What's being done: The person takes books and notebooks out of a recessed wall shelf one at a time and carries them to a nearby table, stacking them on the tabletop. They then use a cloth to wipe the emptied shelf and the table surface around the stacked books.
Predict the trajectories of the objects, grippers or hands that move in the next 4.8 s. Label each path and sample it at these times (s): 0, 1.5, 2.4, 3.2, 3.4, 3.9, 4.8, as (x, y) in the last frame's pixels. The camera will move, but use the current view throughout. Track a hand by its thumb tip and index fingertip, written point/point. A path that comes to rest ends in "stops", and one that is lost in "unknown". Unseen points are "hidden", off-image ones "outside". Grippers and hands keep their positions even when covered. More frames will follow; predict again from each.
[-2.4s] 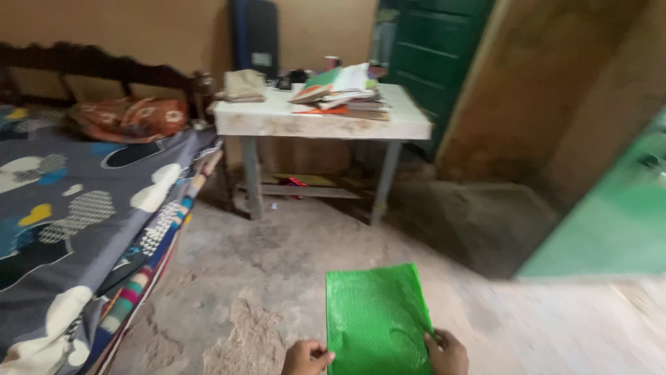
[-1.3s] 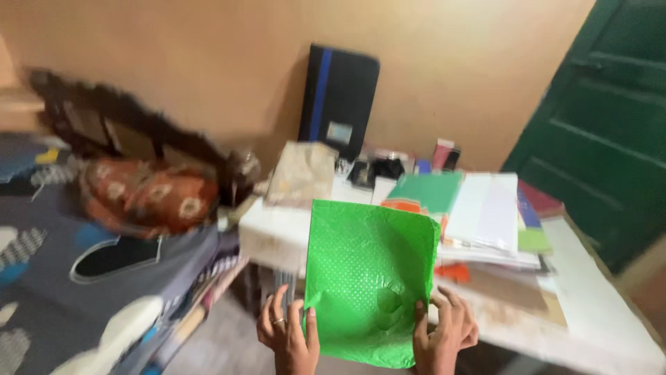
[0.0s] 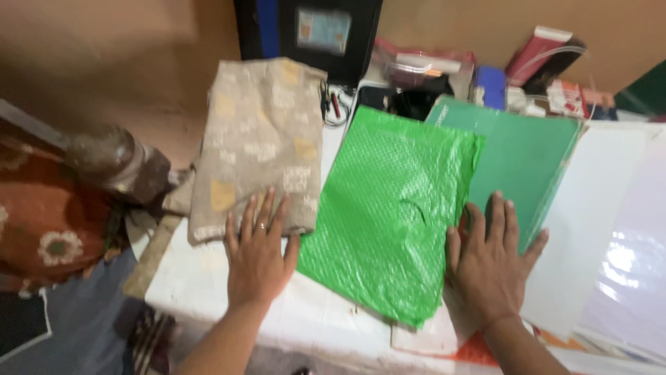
beige patterned cloth: (260, 146) (260, 146) (243, 148) outside outside outside outside
green and orange notebook: (510, 172) (510, 172) (510, 172) (466, 217) (470, 224) (482, 204) (389, 271)
left hand: (294, 236)/(284, 196) (292, 261)/(280, 219) (288, 146)/(273, 73) (462, 325)/(438, 244) (443, 338)/(430, 260) (480, 284)/(466, 243) (420, 315)/(447, 285)
right hand: (451, 233)/(472, 208) (458, 255)/(475, 232) (509, 255)/(597, 210) (651, 288)/outside (650, 281)/outside (641, 274)/outside (661, 276)/outside

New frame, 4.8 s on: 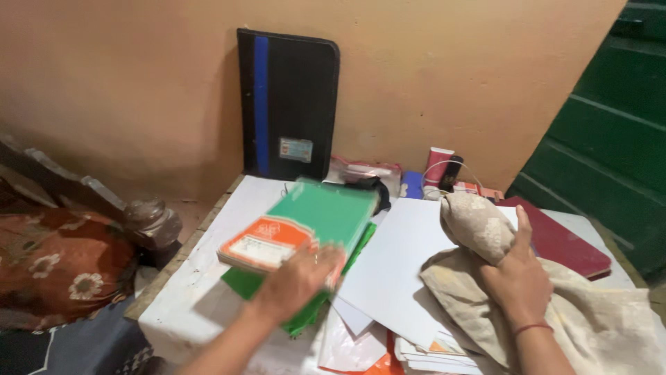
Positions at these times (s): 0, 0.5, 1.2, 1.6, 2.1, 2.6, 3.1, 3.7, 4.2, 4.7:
beige patterned cloth: (515, 292) (408, 243) (322, 242) (339, 227) (321, 230) (318, 232) (317, 226) (335, 225) (314, 245) (317, 243)
green and orange notebook: (302, 231) (297, 198) stops
left hand: (326, 268)/(340, 249) (268, 260)/(257, 233) (251, 238)/(235, 216) (251, 240)/(239, 220) (254, 240)/(245, 219) (255, 240)/(241, 217) (255, 240)/(246, 222) (265, 216)/(255, 198) stops
right hand: (476, 253)/(523, 208) (413, 229)/(416, 172) (288, 266)/(269, 238) (311, 252)/(291, 214) (296, 259)/(272, 238) (290, 275)/(277, 242) (308, 254)/(302, 219) (324, 234)/(332, 200) (308, 258)/(295, 223) (308, 250)/(296, 224)

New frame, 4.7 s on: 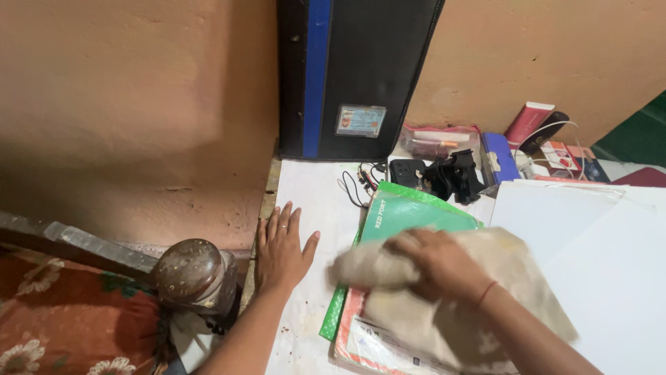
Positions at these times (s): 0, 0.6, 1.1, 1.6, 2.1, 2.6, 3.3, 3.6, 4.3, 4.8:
beige patterned cloth: (453, 294) (515, 310) (488, 308) (452, 319) (443, 298) (437, 287) (355, 258) (334, 257) (342, 255) (342, 255)
stack of white paper sheets: (593, 266) (593, 266) (593, 266) (593, 266) (593, 266) (623, 320) (586, 326) (566, 310) (534, 302) (526, 301)
left hand: (316, 234)/(296, 209) (315, 234)/(298, 212) (368, 327)/(375, 310) outside/(447, 329) outside/(425, 322) (441, 356)/(427, 300) (382, 263)/(390, 255) (366, 278)/(372, 245) (496, 328)/(465, 276) (488, 291)/(465, 241)
right hand: (410, 286)/(388, 251) (459, 296)/(451, 248) (462, 308)/(438, 263) (482, 315)/(498, 261) outside outside outside outside (616, 325)/(661, 335) (609, 302)/(658, 306)

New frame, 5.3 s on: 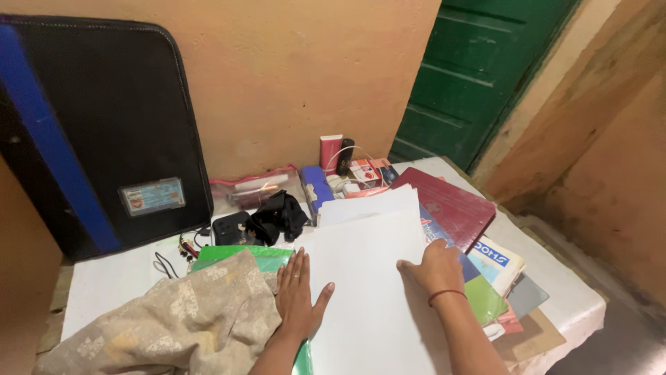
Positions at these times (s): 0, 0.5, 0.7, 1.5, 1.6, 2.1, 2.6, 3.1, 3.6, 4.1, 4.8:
beige patterned cloth: (177, 325) (177, 325) (177, 325) (177, 325) (177, 325) (177, 325) (177, 325) (206, 328) (234, 330) (289, 301) (281, 309)
stack of white paper sheets: (369, 286) (364, 282) (387, 263) (651, 272) (617, 271) (538, 268) (583, 265) hidden hidden hidden hidden
left hand: (332, 284)/(305, 253) (327, 282)/(304, 253) (327, 281)/(306, 252) (321, 291)/(299, 259) (324, 292)/(301, 259) (309, 306)/(283, 280) (332, 307)/(299, 282) (236, 341)/(236, 304) (233, 336)/(224, 305) (158, 317)/(128, 297) (154, 316)/(128, 298)
right hand: (399, 264)/(439, 252) (384, 277)/(398, 259) (418, 262)/(422, 255) outside (656, 293)/outside (570, 268)/(571, 254) (549, 227)/(551, 205) (303, 307)/(297, 273) (224, 316)/(206, 268) (254, 296)/(230, 260) (264, 313)/(241, 263)

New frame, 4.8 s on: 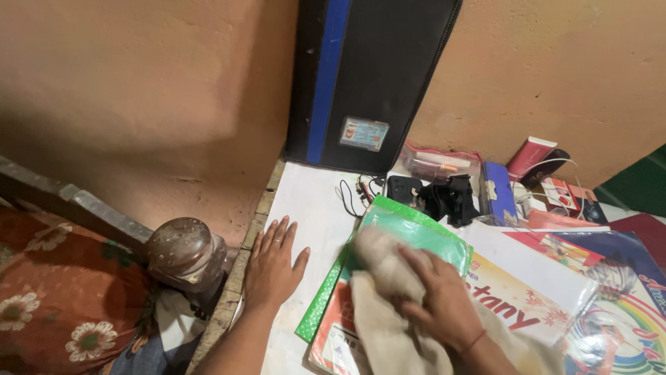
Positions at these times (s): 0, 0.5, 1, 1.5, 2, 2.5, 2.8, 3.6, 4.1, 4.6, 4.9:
beige patterned cloth: (411, 312) (386, 303) (390, 316) (425, 292) (411, 311) (413, 323) (429, 341) outside outside outside outside
green and orange notebook: (390, 266) (390, 266) (390, 266) (390, 266) (390, 266) (390, 266) (390, 266) (390, 266) (426, 350) (435, 358) (431, 338)
left hand: (306, 250)/(292, 223) (306, 250)/(292, 223) (304, 249)/(292, 224) (303, 251)/(292, 225) (304, 250)/(292, 225) (307, 253)/(290, 226) (310, 255)/(289, 227) outside/(326, 322) outside/(404, 341) (400, 341)/(386, 321) (294, 312)/(308, 296)
right hand: (400, 310)/(402, 252) (407, 333)/(406, 271) (389, 336)/(372, 288) (417, 272)/(423, 225) (404, 314)/(382, 267) (419, 336)/(411, 280) (425, 349)/(417, 289) outside/(433, 364) outside outside outside

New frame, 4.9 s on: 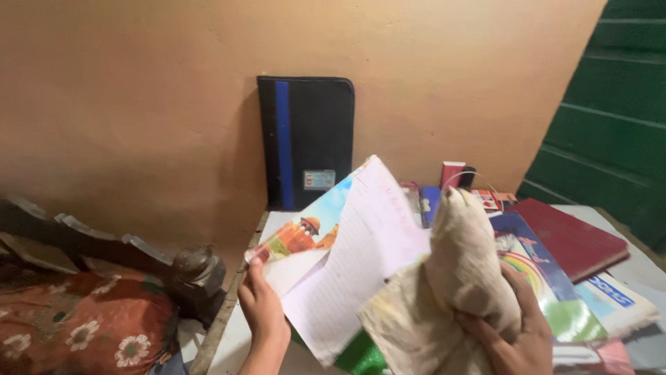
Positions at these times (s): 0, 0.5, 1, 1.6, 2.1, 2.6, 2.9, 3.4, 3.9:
beige patterned cloth: (453, 297) (404, 299) (404, 300) (404, 313) (399, 315) (405, 300) (391, 292) (399, 298) (395, 303)
green and orange notebook: (333, 255) (330, 314) stops
left hand: (257, 264)/(270, 262) (329, 316)/(326, 290) (317, 292)/(292, 268) (296, 313)/(291, 286) (298, 309)/(293, 285) (302, 310)/(291, 289) (304, 310)/(287, 306) (317, 339)/(311, 315) (311, 327)/(299, 300)
right hand: (464, 315)/(495, 267) (363, 293)/(375, 253) (379, 283)/(376, 254) (377, 303)/(376, 272) (395, 309)/(385, 266) (397, 281)/(398, 250) (377, 287)/(370, 251) (380, 286)/(376, 248) (380, 284)/(379, 246)

